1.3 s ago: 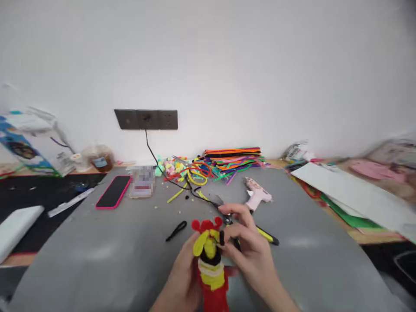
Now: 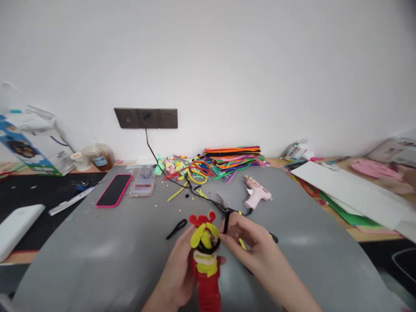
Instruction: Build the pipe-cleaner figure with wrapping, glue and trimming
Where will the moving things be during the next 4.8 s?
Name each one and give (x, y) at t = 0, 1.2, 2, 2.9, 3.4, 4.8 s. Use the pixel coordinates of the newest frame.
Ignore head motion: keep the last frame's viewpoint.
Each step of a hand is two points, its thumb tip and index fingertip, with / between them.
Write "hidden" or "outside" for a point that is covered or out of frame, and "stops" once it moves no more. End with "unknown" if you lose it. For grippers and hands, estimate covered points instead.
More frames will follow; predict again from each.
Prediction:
red and yellow pipe-cleaner figure: (207, 262) (211, 269) (202, 247) (206, 245) (195, 228) (187, 196)
long black pipe cleaner: (224, 232) (228, 259) (225, 233) (221, 234) (234, 216) (207, 195)
pink hot glue gun: (257, 192) (257, 192) (257, 192) (257, 192) (257, 192) (245, 155)
left hand: (203, 230)/(208, 231) (204, 233)/(216, 240) (196, 222)/(200, 221) (204, 226)/(201, 220) (194, 213)/(189, 209) (183, 179)/(184, 181)
right hand: (219, 233)/(227, 243) (229, 239)/(219, 248) (226, 225)/(232, 232) (210, 236)/(214, 245) (225, 220)/(229, 224) (246, 177)/(250, 176)

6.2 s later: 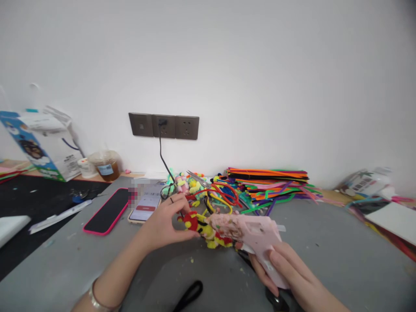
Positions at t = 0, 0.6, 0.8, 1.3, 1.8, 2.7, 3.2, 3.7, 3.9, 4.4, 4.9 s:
pink hot glue gun: (255, 236) (249, 237) (249, 239) (251, 241) (250, 242) (249, 244) (249, 241) (259, 248) (295, 242) (331, 223) (333, 250)
right hand: (264, 247)/(267, 285) (257, 251)/(266, 291) (258, 254)/(267, 290) (257, 260)/(254, 280) (257, 261)/(252, 272) (254, 265)/(251, 268) (259, 261)/(270, 289) (272, 271)/(273, 286) (305, 261)/(270, 270) (326, 225)/(306, 234) (322, 244)/(327, 275)

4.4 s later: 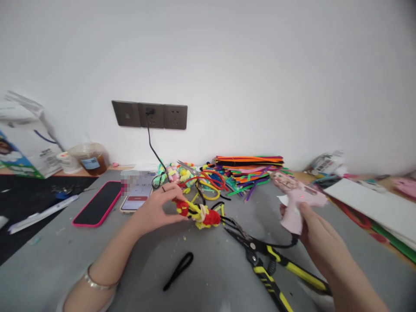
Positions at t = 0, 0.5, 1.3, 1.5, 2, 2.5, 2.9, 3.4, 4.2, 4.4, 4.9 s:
red and yellow pipe-cleaner figure: (200, 215) (198, 211) (198, 218) (198, 221) (204, 225) stops
long black pipe cleaner: (217, 206) (217, 206) (214, 209) (212, 210) (229, 196) (225, 195) (233, 194) (232, 187) (230, 214) (228, 213) (221, 206)
pink hot glue gun: (297, 196) (297, 217) stops
left hand: (187, 215)/(186, 205) (184, 212)/(176, 203) (182, 219)/(175, 205) (185, 222)/(177, 209) (193, 226)/(188, 211) (192, 223)/(190, 207) (192, 223)/(189, 207) (191, 222)/(190, 206) (192, 220)/(189, 204) (194, 220)/(188, 205) (194, 225)/(190, 208)
right hand: (293, 198)/(279, 208) (290, 214)/(292, 237) (217, 209)/(211, 208) (212, 206)/(213, 209) (224, 191)/(220, 192) (228, 193)/(220, 186) (230, 186)/(231, 190) (231, 191)/(234, 196) (219, 221)/(216, 219) (214, 218)/(217, 223) (210, 218)/(214, 224)

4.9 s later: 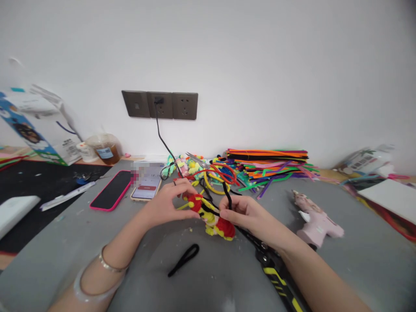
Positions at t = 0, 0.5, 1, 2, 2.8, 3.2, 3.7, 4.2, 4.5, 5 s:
left hand: (200, 217)/(196, 200) (201, 216)/(203, 199) (203, 217)/(206, 199) (200, 211)/(205, 197) (200, 212)/(204, 197) (202, 212)/(202, 198) (204, 219)/(204, 203) (203, 219)/(207, 203) (203, 218)/(200, 201) (199, 211)/(199, 201)
right hand: (216, 212)/(221, 218) (217, 215)/(221, 221) (217, 216)/(222, 222) (220, 220)/(225, 214) (212, 213)/(220, 215) (212, 214)/(220, 218) (211, 215)/(219, 220) (212, 217)/(220, 220) (212, 218)/(219, 221) (209, 221)/(220, 224)

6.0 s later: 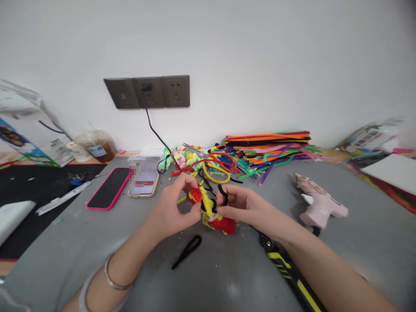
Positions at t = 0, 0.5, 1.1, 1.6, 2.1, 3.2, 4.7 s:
red and yellow pipe-cleaner figure: (211, 213) (213, 210) (214, 214) (213, 210) (214, 218) (218, 229) (220, 219)
long black pipe cleaner: (225, 198) (224, 197) (233, 204) (226, 197) (227, 196) (224, 198) (219, 189)
left hand: (196, 203)/(195, 193) (195, 202)/(194, 193) (192, 208)/(197, 196) (198, 198)/(194, 190) (205, 197)/(194, 191) (209, 202)/(200, 194) (206, 193)/(198, 189)
right hand: (212, 209)/(222, 206) (217, 203)/(223, 196) (217, 204)/(225, 199) (214, 216)/(220, 203) (212, 209)/(213, 206) (214, 210)/(217, 210) (218, 195)/(218, 188)

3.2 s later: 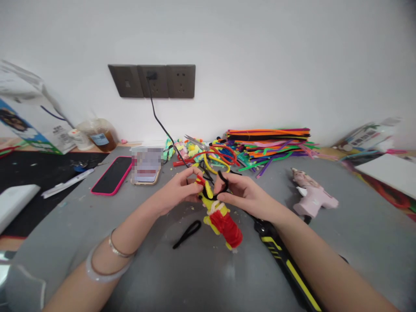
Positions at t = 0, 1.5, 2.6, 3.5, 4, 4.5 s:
red and yellow pipe-cleaner figure: (218, 212) (219, 204) (216, 183) (215, 180) (212, 184) (210, 187)
long black pipe cleaner: (225, 185) (220, 177) (229, 167) (223, 182) (229, 172) (225, 172)
left hand: (211, 188)/(201, 182) (207, 180)/(199, 177) (206, 176)/(197, 167) (211, 181)/(206, 173) (212, 185)/(207, 175) (214, 185)/(208, 181)
right hand: (215, 195)/(218, 196) (220, 181)/(218, 176) (218, 184)/(215, 172) (207, 192)/(222, 179) (210, 187)/(219, 178) (214, 189)/(215, 179)

